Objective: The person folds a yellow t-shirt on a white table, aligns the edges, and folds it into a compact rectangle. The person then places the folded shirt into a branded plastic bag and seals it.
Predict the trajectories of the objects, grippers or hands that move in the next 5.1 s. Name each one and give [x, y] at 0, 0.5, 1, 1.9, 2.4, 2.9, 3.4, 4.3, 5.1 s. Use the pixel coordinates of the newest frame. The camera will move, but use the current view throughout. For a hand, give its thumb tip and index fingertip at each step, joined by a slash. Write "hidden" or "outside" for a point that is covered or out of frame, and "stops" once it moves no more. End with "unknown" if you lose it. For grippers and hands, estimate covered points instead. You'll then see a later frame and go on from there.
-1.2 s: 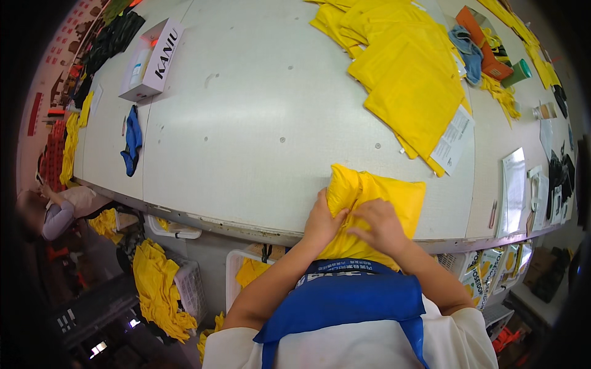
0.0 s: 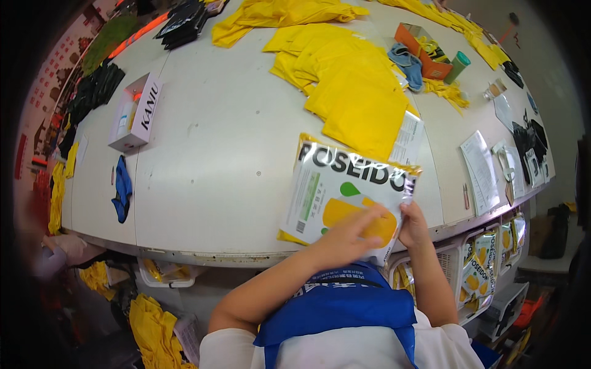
yellow garment packed in a POSEIDON plastic bag: [349, 201] [346, 218] [378, 246] [394, 259] [420, 259] [336, 230] [335, 223] [331, 214] [338, 224]
left hand: [371, 237]/[372, 201] [312, 220]/[304, 208] [331, 248]/[340, 232] [345, 256]/[350, 235] [366, 244]/[354, 211] [300, 202]/[310, 199] [307, 201]/[312, 197] [318, 200]/[305, 184] [323, 233]/[309, 196]
right hand: [403, 201]/[393, 190] [381, 220]/[390, 207] [426, 259]/[426, 247] [439, 268]/[445, 244] [423, 258]/[435, 234] [330, 216]/[332, 194] [322, 198]/[323, 195] [330, 199]/[326, 178] [345, 224]/[341, 204]

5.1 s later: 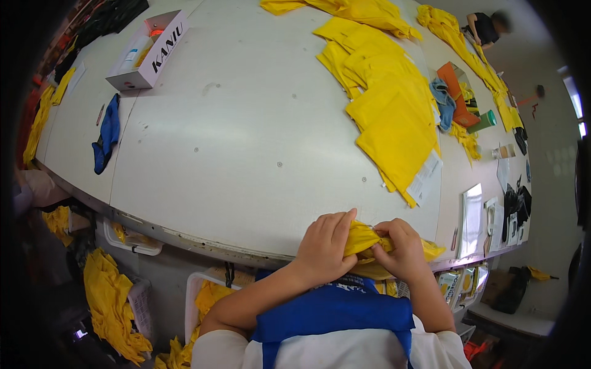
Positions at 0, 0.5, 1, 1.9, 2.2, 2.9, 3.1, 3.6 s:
yellow garment packed in a POSEIDON plastic bag: [371, 247] [362, 271] [357, 271] [364, 257] [367, 249] [353, 229] [355, 227] [358, 226]
left hand: [351, 251]/[353, 213] [338, 288]/[341, 284] [340, 288]/[344, 287] [343, 263]/[347, 238] [346, 246]/[350, 226] [327, 209]/[316, 184] [328, 207]/[322, 182] [333, 205]/[330, 186]
right hand: [375, 247]/[379, 228] [361, 281]/[363, 268] [361, 281]/[355, 269] [362, 254]/[357, 239] [359, 240]/[354, 226] [352, 206]/[356, 186] [350, 221]/[355, 206] [332, 263]/[332, 256]

